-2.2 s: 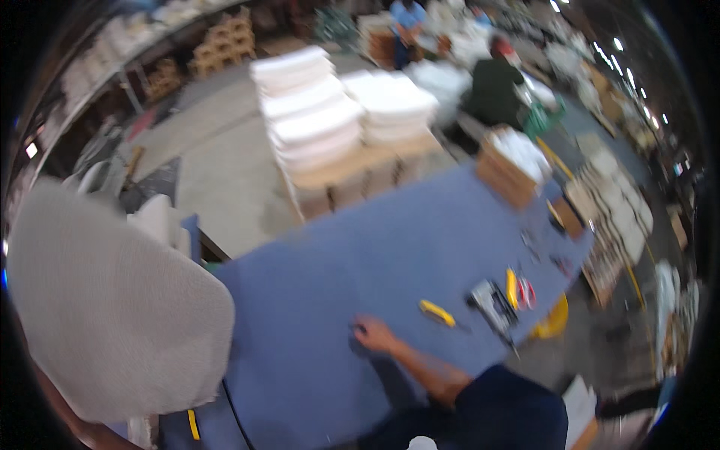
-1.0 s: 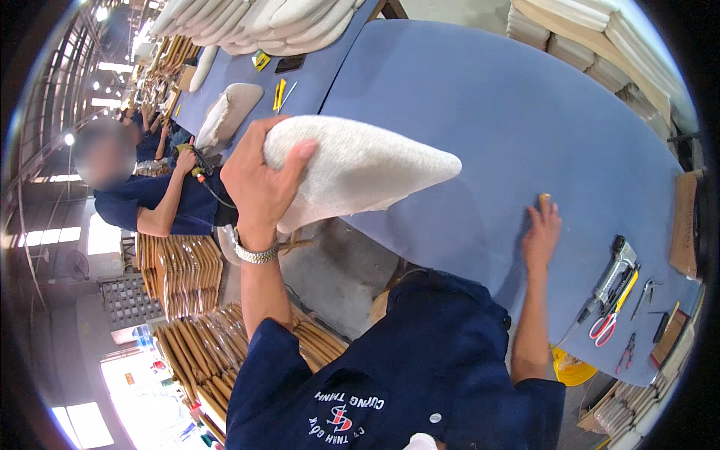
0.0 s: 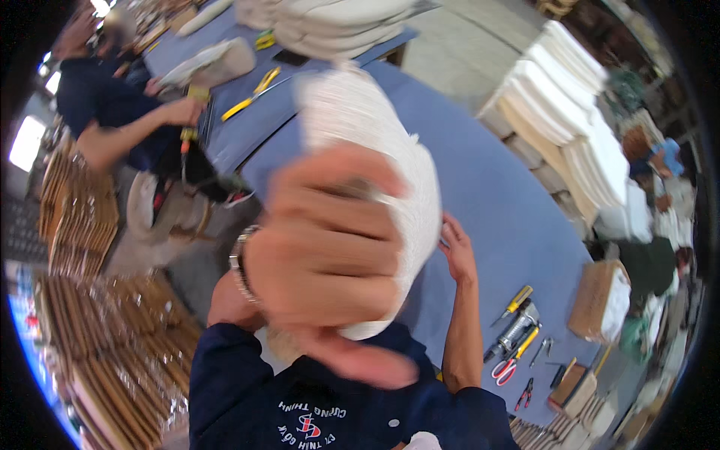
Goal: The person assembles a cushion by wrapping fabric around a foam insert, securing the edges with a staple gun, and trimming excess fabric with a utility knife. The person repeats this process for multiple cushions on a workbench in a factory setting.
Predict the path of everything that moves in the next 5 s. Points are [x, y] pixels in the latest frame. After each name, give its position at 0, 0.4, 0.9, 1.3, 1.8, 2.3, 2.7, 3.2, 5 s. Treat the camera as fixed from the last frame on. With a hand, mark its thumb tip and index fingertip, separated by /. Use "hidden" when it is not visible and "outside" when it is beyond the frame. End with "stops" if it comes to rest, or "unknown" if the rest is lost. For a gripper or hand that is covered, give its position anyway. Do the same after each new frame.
beige fabric-covered cushion: [377, 186] [463, 186] [454, 194] [517, 212] [492, 216] [428, 210] [414, 203] [434, 207] [464, 225]
left hand: [402, 353]/[362, 288] [473, 295]/[452, 276] [437, 208]/[430, 148] [503, 250]/[507, 188] [486, 218]/[497, 175] [414, 112]/[424, 150] [394, 94]/[394, 152] [442, 96]/[435, 150] [421, 269]/[419, 221]
right hand: [452, 218]/[444, 206] [532, 179]/[509, 146] [530, 138]/[498, 139] [575, 189]/[550, 182] [559, 185]/[540, 185] [447, 213]/[468, 164] [423, 229]/[428, 204] [443, 220]/[451, 190] [532, 152]/[523, 156]

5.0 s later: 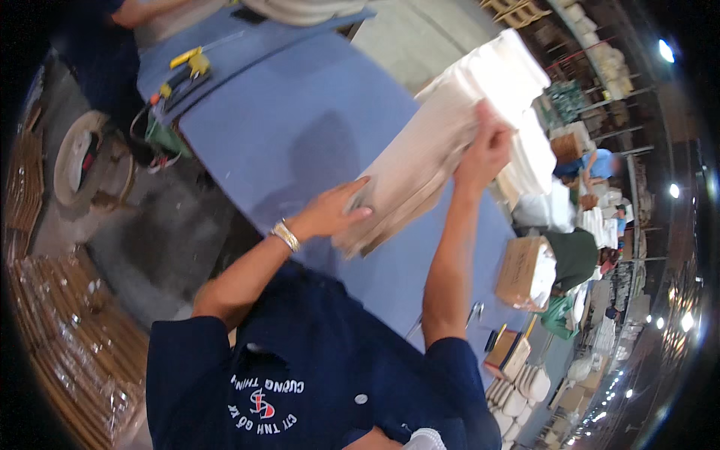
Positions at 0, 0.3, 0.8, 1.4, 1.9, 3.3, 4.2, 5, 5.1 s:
beige fabric-covered cushion: [414, 174] [418, 183] [378, 223] [431, 209] [438, 231] [473, 164] [436, 196] [443, 202] [427, 211]
left hand: [365, 220]/[364, 173] [343, 230]/[336, 191] [319, 241]/[318, 201] [417, 252]/[413, 204] [447, 302]/[450, 239] [492, 145]/[503, 119] [498, 171]/[478, 137] [379, 245]/[389, 206] [379, 252]/[391, 211]
right hand: [487, 114]/[477, 117] [520, 135]/[513, 133] [470, 202]/[466, 198] [436, 218]/[443, 225] [462, 259]/[456, 276] [517, 119]/[514, 120] [501, 143]/[487, 134] [490, 155]/[483, 160] [468, 160]/[462, 164]

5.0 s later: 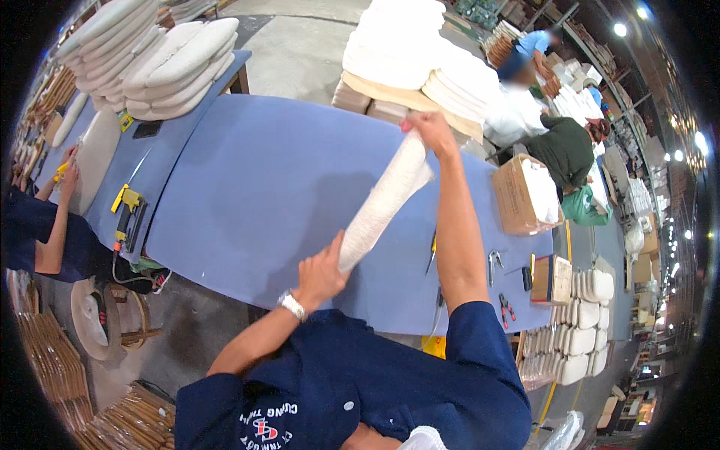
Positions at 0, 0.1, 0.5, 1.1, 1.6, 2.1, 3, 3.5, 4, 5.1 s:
beige fabric-covered cushion: [385, 200] [377, 215] [363, 256] [369, 242] [357, 259] [375, 238] [439, 154] [394, 225] [344, 239] [341, 233]
left hand: [348, 272]/[338, 234] [350, 279]/[340, 238] [350, 299]/[341, 260] [343, 307]/[336, 268] [327, 320]/[316, 289] [382, 275]/[375, 259] [434, 188]/[420, 146] [409, 187]/[383, 138] [349, 176]/[324, 155] [342, 196]/[342, 163]
right hand: [407, 126]/[404, 134] [393, 142]/[390, 149] [387, 193]/[385, 189] [356, 260]/[356, 239] [382, 191]/[384, 181] [391, 174]/[371, 179] [463, 105]/[450, 106] [421, 104]/[403, 106] [338, 147]/[331, 136] [356, 149]/[352, 143]

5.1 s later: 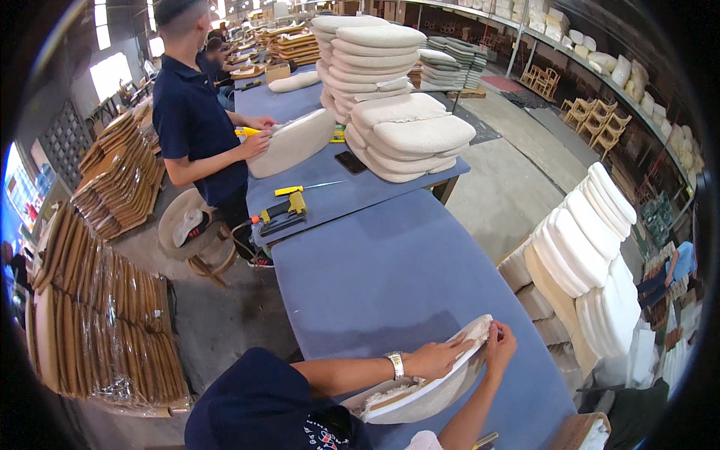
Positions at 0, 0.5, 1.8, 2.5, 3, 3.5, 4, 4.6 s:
beige fabric-covered cushion: [422, 385] [428, 390] [418, 382] [424, 372] [400, 384] [423, 375] [426, 359] [430, 355]
left hand: [450, 362]/[473, 337] [466, 357]/[479, 339] [461, 342]/[463, 337] [442, 360]/[447, 342] [442, 327]/[448, 327] [483, 339]/[473, 357] [480, 321]/[466, 335] [463, 321]/[464, 314]
right hand: [492, 331]/[493, 323] [502, 335]/[507, 331] [495, 319]/[486, 317] [495, 306]/[486, 307] [481, 332]/[478, 328] [485, 350]/[480, 349] [486, 325]/[475, 324] [482, 308]/[474, 310]

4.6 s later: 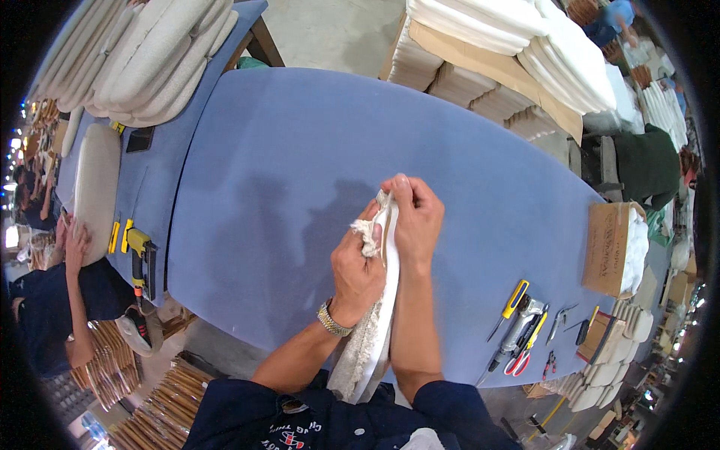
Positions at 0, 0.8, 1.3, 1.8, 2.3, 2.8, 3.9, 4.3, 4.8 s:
beige fabric-covered cushion: [369, 309] [381, 292] [375, 288] [384, 284] [389, 281] [399, 280] [424, 297] [425, 304] [422, 302]
silver pneumatic staple gun: [522, 326] [522, 326] [522, 326] [522, 326] [522, 326] [522, 326] [524, 318] [548, 300] [505, 276]
left hand: [379, 228]/[376, 207] [367, 202]/[391, 185] [424, 191]/[440, 216] [429, 177]/[442, 227] [413, 195]/[442, 218] [435, 240]/[445, 232] [469, 264]/[473, 223] [462, 267]/[476, 218] [453, 272]/[474, 215]
right hand: [397, 178]/[388, 186] [447, 226]/[424, 233] [446, 236]/[417, 243] [449, 260]/[420, 267] [443, 274]/[416, 277] [442, 290]/[420, 291] [519, 325]/[543, 310] [536, 314]/[555, 280] [505, 317]/[491, 255]

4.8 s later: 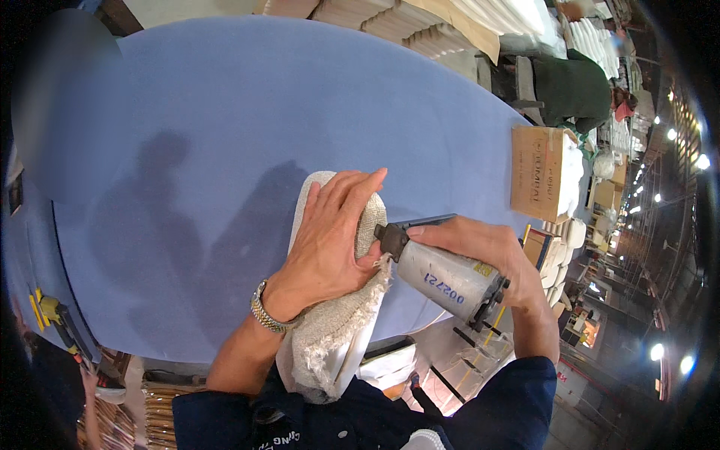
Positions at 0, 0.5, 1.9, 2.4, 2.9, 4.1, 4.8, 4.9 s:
beige fabric-covered cushion: [335, 295] [332, 281] [326, 300] [329, 307] [322, 295] outside outside outside
silver pneumatic staple gun: [441, 273] [438, 252] [416, 240] [413, 225] [437, 253] outside stops
left hand: [364, 244]/[381, 171] [365, 227]/[381, 172] [369, 153]/[351, 181] [373, 150]/[359, 167] [348, 138]/[350, 148] [415, 446]/outside outside outside
right hand: [444, 302]/[414, 231] [434, 279]/[400, 210] [403, 262]/[374, 190] [405, 252]/[373, 184] [412, 268]/[419, 216] outside/[449, 443] outside outside

